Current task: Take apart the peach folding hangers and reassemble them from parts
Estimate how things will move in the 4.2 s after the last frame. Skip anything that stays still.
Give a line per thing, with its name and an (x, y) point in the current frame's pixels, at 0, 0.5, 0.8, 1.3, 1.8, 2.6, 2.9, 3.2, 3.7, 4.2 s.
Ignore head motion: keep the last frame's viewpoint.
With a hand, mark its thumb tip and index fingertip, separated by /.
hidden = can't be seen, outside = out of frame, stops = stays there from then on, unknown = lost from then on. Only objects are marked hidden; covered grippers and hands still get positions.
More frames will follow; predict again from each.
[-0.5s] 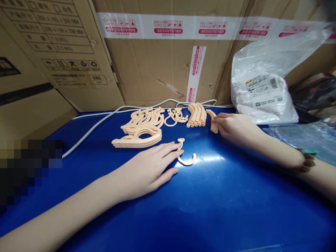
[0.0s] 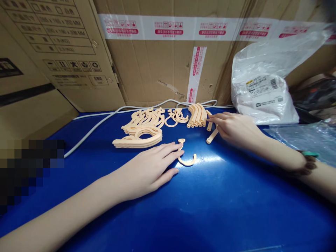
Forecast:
peach hanger hook: (182, 162) (182, 162) (181, 166) (176, 168) (174, 168) (168, 170) (174, 168) (180, 168) (185, 160) (196, 131)
peach hanger arm: (215, 132) (218, 144) (218, 144) (221, 163) (207, 156) (208, 167) (210, 171) stops
peach hanger arm: (210, 121) (220, 137) (224, 137) (218, 154) (207, 151) (212, 165) stops
left hand: (178, 171)/(185, 154) (178, 171)/(186, 156) (176, 170)/(185, 161) (178, 167)/(174, 163) (173, 165)/(165, 167) (165, 164)/(156, 173) (169, 167)/(164, 175) (176, 167)/(173, 171) (181, 161)/(170, 171) (189, 178)/(194, 156)
right hand: (219, 125)/(209, 123) (216, 134)/(209, 137) (212, 133)/(223, 129) (208, 154)/(208, 149) (198, 157)/(201, 149) (194, 156)/(193, 145) (197, 164)/(184, 141) (194, 176)/(180, 157) (195, 164)/(193, 165) (204, 143)/(207, 147)

